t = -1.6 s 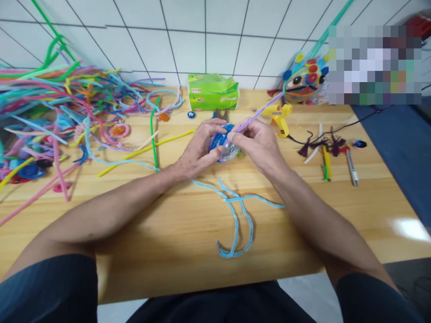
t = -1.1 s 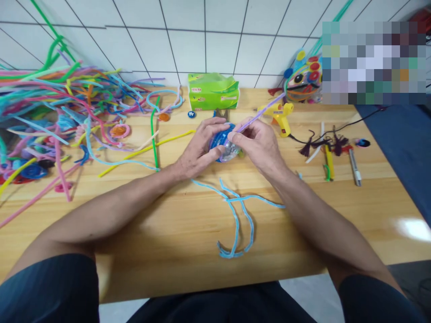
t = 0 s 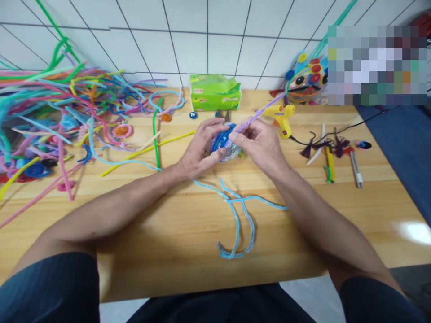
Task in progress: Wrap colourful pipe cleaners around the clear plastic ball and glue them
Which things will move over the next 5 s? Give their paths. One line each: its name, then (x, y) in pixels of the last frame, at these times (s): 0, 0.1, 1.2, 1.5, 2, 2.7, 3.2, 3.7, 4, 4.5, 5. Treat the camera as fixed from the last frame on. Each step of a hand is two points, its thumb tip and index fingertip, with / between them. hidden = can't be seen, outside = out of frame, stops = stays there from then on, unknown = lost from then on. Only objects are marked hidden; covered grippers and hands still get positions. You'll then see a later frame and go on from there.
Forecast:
purple pipe cleaner: (257, 116) (256, 115) (249, 111) (249, 111) (246, 114) (249, 109) (245, 113) (254, 127) (252, 128) (246, 121) (251, 125)
left hand: (224, 154)/(230, 128) (225, 154)/(230, 126) (225, 154)/(230, 124) (226, 153)/(230, 124) (225, 152)/(229, 124) (224, 148)/(229, 123) (222, 148)/(220, 121) (224, 160)/(226, 126) (225, 161)/(226, 127) (224, 155)/(224, 125) (228, 156)/(229, 126)
right hand: (225, 135)/(232, 133) (225, 136)/(232, 135) (228, 135)/(232, 126) (228, 134)/(232, 127) (228, 134)/(233, 126) (228, 131)/(231, 125) (225, 133)/(229, 121) (229, 148)/(230, 123) (229, 149)/(230, 125) (225, 141)/(228, 124) (230, 142)/(233, 129)

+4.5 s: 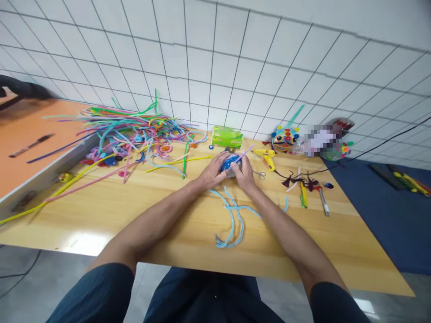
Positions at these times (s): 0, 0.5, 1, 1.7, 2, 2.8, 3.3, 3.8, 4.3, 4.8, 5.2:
left hand: (228, 172)/(231, 154) (231, 172)/(234, 155) (231, 172)/(233, 154) (229, 173)/(233, 154) (229, 174)/(232, 154) (221, 156)/(222, 161) (225, 163)/(226, 154) (228, 162)/(228, 153) (232, 168)/(229, 151) (230, 165)/(230, 152) (230, 165)/(230, 152)

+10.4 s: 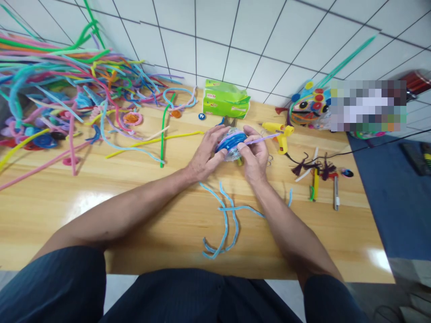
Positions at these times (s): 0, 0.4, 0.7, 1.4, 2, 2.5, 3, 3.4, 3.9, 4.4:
right hand: (237, 145)/(243, 144) (236, 145)/(242, 144) (236, 145)/(242, 144) (236, 145)/(240, 144) (232, 146)/(237, 145) (234, 144)/(239, 142) (234, 143)/(239, 140) (238, 144)/(239, 142) (236, 147)/(237, 146) (276, 134)/(273, 134)

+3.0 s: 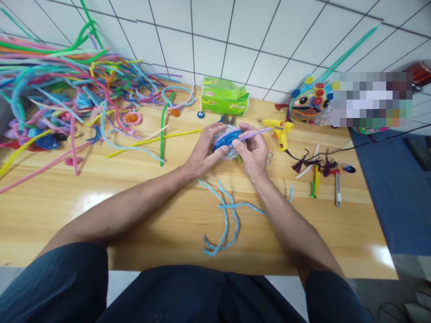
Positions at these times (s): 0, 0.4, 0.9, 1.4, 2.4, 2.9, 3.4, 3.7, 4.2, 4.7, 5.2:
purple pipe cleaner: (256, 133) (258, 136) (257, 144) (256, 133) (251, 138) (252, 132) stops
yellow hot glue gun: (280, 130) (280, 130) (280, 130) (280, 130) (278, 151) (265, 155) (259, 156) (257, 155) (255, 157) stops
right hand: (233, 141)/(238, 138) (236, 141)/(238, 139) (235, 144)/(236, 144) (275, 130)/(272, 131) (263, 161)/(263, 156) (253, 165)/(250, 159) (250, 165)/(250, 162) (250, 165)/(249, 162) (248, 166)/(249, 165) stops

